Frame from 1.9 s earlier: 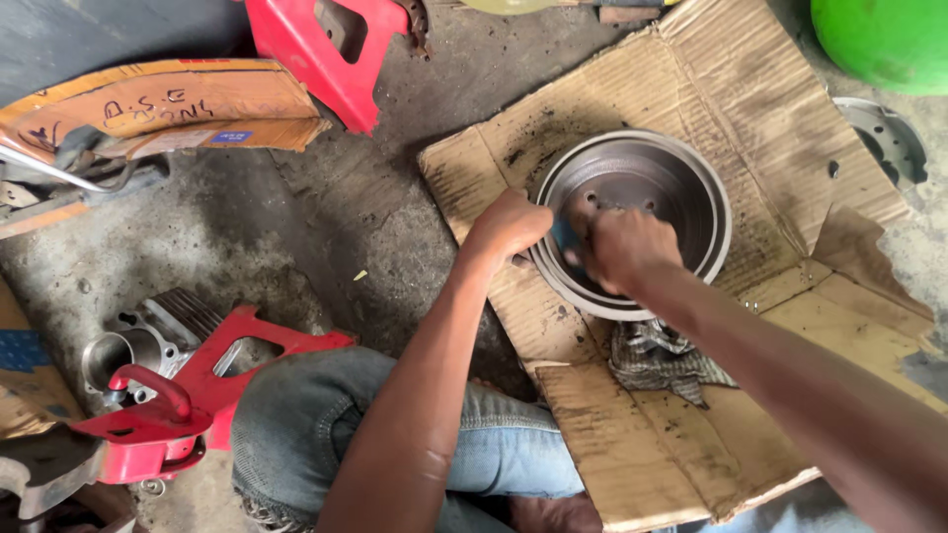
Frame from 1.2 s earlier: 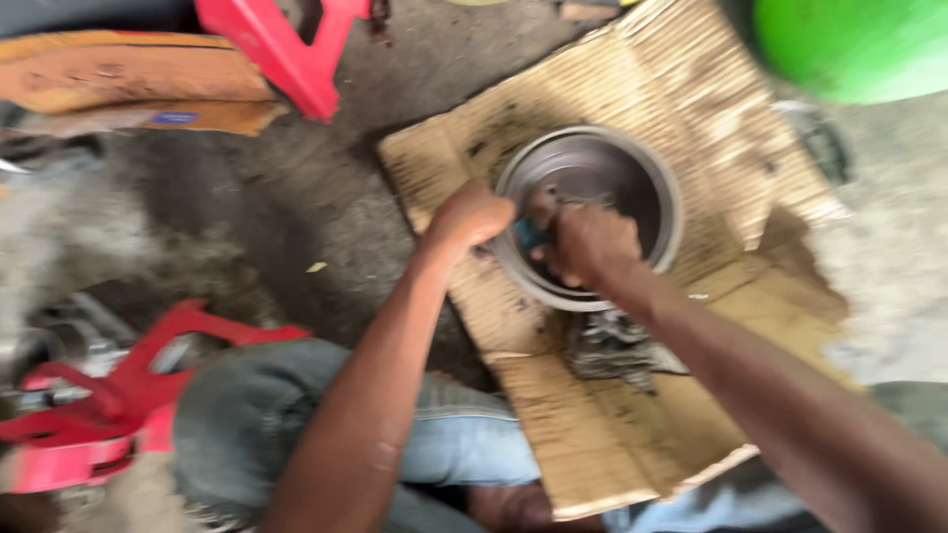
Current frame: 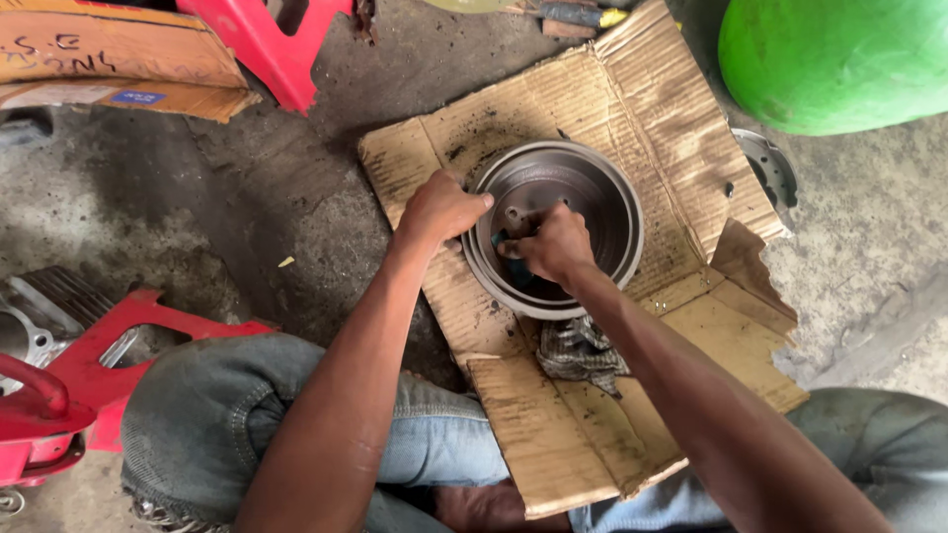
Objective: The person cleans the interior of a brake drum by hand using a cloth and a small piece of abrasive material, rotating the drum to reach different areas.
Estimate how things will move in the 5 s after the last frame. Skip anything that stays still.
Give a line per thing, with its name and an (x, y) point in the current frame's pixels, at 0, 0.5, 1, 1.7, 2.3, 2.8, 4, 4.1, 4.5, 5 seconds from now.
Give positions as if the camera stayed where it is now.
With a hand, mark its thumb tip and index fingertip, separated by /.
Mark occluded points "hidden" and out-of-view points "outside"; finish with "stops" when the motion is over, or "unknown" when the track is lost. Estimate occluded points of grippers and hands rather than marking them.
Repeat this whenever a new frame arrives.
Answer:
metal brake drum: (552, 230) (551, 234) (548, 233) (547, 232) (549, 229) (538, 234) (538, 247) stops
small blue sandpaper piece: (515, 264) (521, 271) (527, 262) (534, 268) (525, 255) (566, 241) (507, 210) (508, 211) (499, 215) (522, 196)
left hand: (490, 203)/(452, 186) (489, 205)/(461, 203) (482, 208)/(456, 204) (482, 204)/(452, 191) (477, 205)/(459, 192) (491, 204)/(450, 172) (479, 250)/(492, 230) (481, 243)/(502, 229) (468, 246)/(494, 223) (499, 217)/(519, 196)
right hand: (505, 248)/(519, 233) (528, 275)/(522, 258) (553, 261)/(537, 254) (533, 273)/(524, 265) (535, 269)/(525, 254) (585, 232)/(571, 227) (597, 174)/(615, 164) (602, 171)/(614, 169) (591, 175)/(609, 173) (583, 180)/(602, 180)

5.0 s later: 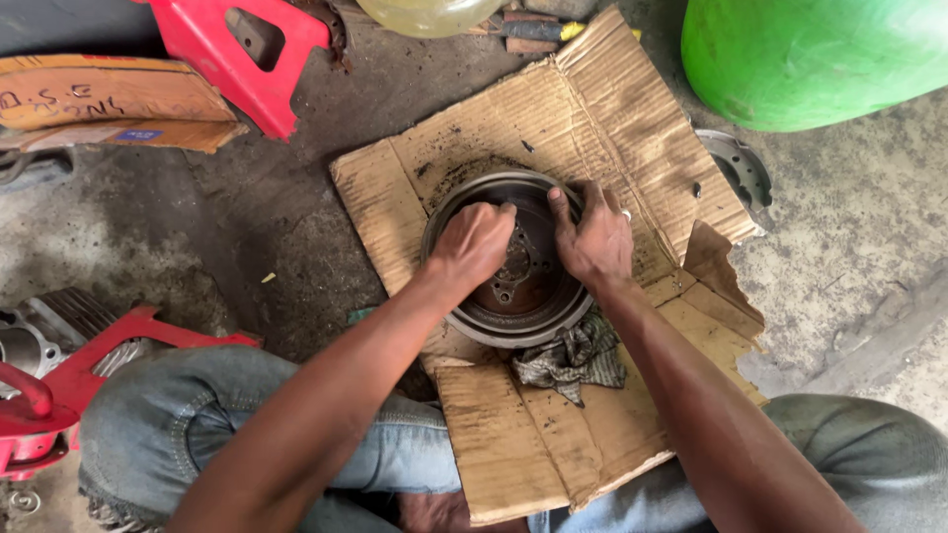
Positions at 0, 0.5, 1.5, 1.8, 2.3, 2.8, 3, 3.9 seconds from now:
small blue sandpaper piece: (504, 207) (491, 229) (489, 237) (492, 228) (498, 226) (506, 221) (500, 223) hidden
left hand: (481, 228)/(502, 207) (472, 241)/(488, 236) (473, 260)/(486, 253) (477, 251)/(492, 240) (463, 261)/(490, 246) (482, 245)/(505, 230) (471, 260)/(482, 254) (472, 186)/(450, 176)
right hand: (551, 189)/(579, 188) (555, 188)/(578, 190) (557, 186)/(577, 189) (556, 188)/(576, 188) (556, 190)/(576, 189) (551, 189)/(576, 189) (553, 191)/(572, 184) (497, 226)/(477, 207)

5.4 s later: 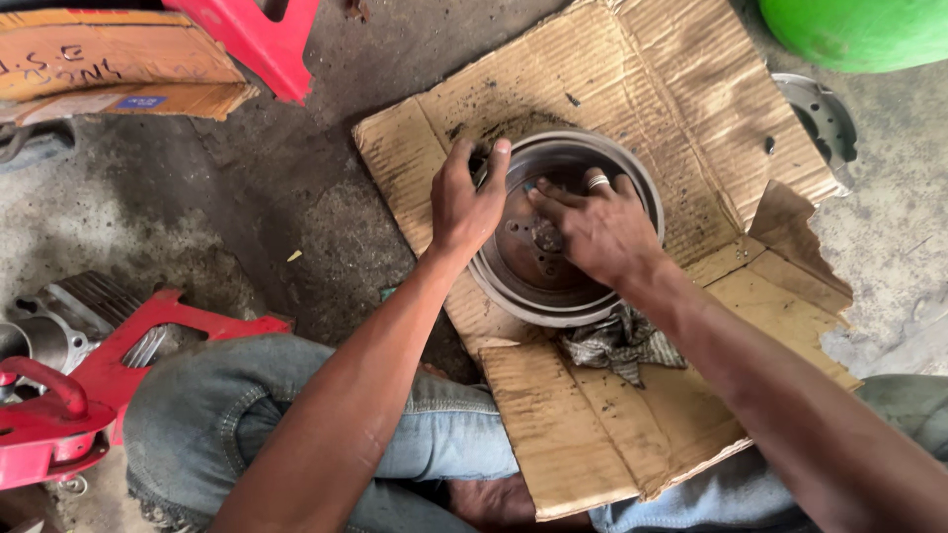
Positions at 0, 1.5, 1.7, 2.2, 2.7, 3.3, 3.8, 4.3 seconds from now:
metal brake drum: (564, 228) (564, 228) (565, 229) (566, 216) (582, 221) (568, 223) (574, 233) (568, 233)
small blue sandpaper piece: (532, 188) hidden (522, 220) (523, 219) (523, 219) (540, 181) (551, 186) (559, 192)
left hand: (503, 146)/(480, 144) (515, 148)/(485, 147) (513, 147)/(479, 150) (484, 168)/(478, 194) (500, 247)/(486, 267) (508, 161)/(475, 158) (494, 198)/(468, 227) (487, 200)/(455, 190)
right hand: (565, 230)/(539, 227) (572, 243)/(586, 270) (568, 235)/(557, 233) (560, 237)/(568, 245) (578, 236)/(596, 253) (574, 221)/(591, 221) (566, 229)/(562, 204) (580, 231)/(592, 239)

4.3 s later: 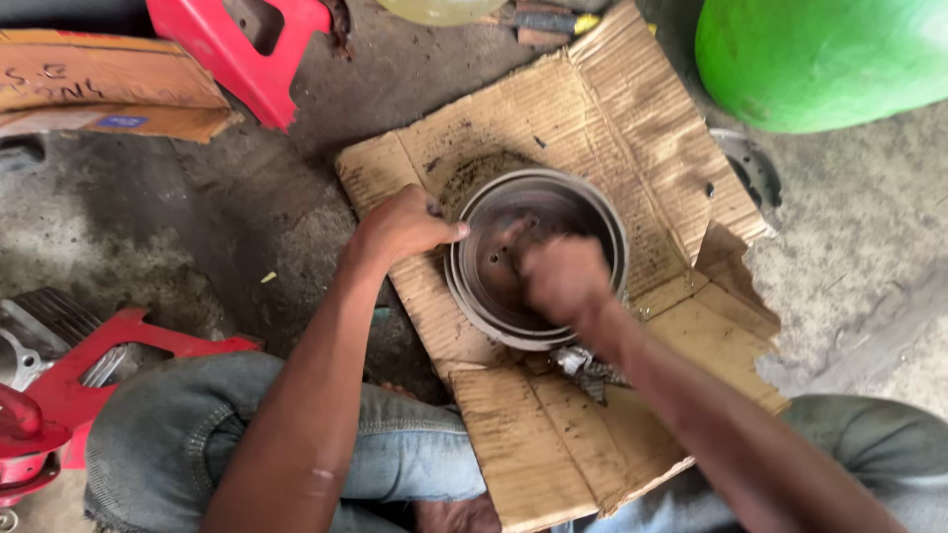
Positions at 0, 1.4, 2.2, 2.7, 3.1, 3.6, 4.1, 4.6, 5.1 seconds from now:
small blue sandpaper piece: (526, 221) (503, 221) (520, 214) (511, 227) (505, 216) (496, 237) (485, 252) (517, 218) (501, 223)
left hand: (459, 226)/(427, 215) (463, 242)/(448, 240) (461, 190)/(448, 181) (485, 193)/(458, 197) (484, 191)/(461, 192) (482, 191)/(460, 189) (481, 189)/(461, 188) (482, 189)/(460, 190) (472, 183)/(460, 209)
right hand: (546, 258)/(557, 266) (548, 264)/(564, 265) (545, 248)/(546, 229) (545, 250)/(551, 239) (541, 261)/(561, 270) (558, 254)/(577, 248) (547, 276)/(557, 285) (557, 272)/(569, 287) (558, 261)/(570, 262)

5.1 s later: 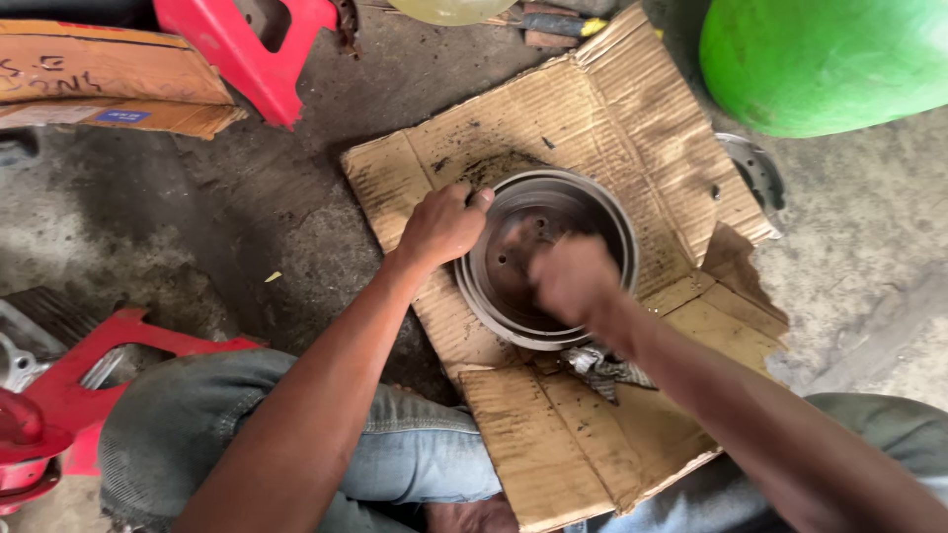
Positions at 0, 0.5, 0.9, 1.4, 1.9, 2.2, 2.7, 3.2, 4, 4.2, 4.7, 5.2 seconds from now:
small blue sandpaper piece: (508, 230) (493, 251) (541, 220) (504, 232) (490, 244) (505, 221) (512, 227) (504, 239) (525, 238) (506, 240) (499, 255) (515, 228)
left hand: (485, 189)/(470, 214) (474, 213)/(449, 218) (471, 265)/(445, 272) (492, 198)/(471, 184) (488, 191)/(471, 175) (484, 195)/(472, 177) (491, 201)/(481, 191) (490, 207)/(477, 206) (480, 236)/(463, 231) (480, 262)/(479, 280) (497, 224)/(474, 203) (496, 225)/(478, 197)
right hand: (565, 268)/(576, 269) (550, 278)/(561, 281) (527, 245)/(545, 228) (546, 273)/(551, 260) (528, 265)/(522, 258) (551, 276)/(563, 281) (544, 246)/(528, 238) (556, 263)/(541, 236) (555, 259)/(554, 259) (546, 280)/(559, 282) (539, 281)/(550, 294) (561, 281)/(572, 288)

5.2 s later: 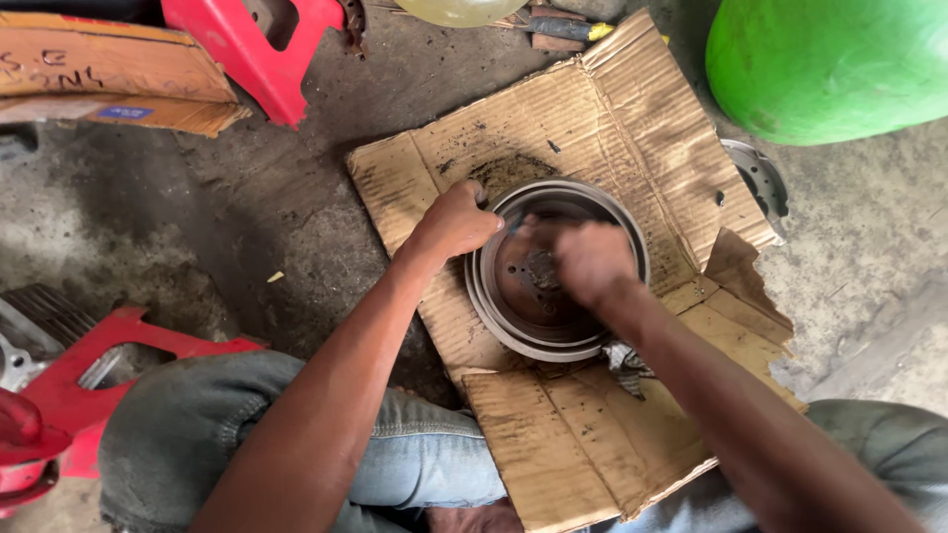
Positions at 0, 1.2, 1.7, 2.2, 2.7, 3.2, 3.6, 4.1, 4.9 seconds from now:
small blue sandpaper piece: (514, 227) (515, 230) (529, 252) (501, 269) (498, 275) (501, 260) (535, 225) (553, 256) (493, 257)
left hand: (495, 224)/(477, 196) (492, 227)/(485, 199) (494, 227)/(483, 200) (491, 221)/(479, 199) (497, 229)/(480, 213) (494, 223)/(485, 206) (479, 233)/(472, 225) (474, 236)/(468, 240) (496, 213)/(470, 200)
right hand: (561, 280)/(571, 287) (563, 266)/(547, 263) (572, 268)/(579, 278) (557, 312)/(554, 310) (553, 305)/(554, 317) (553, 299)/(556, 305) (569, 262)/(548, 252) (577, 272)/(580, 278) (554, 253)/(562, 264)

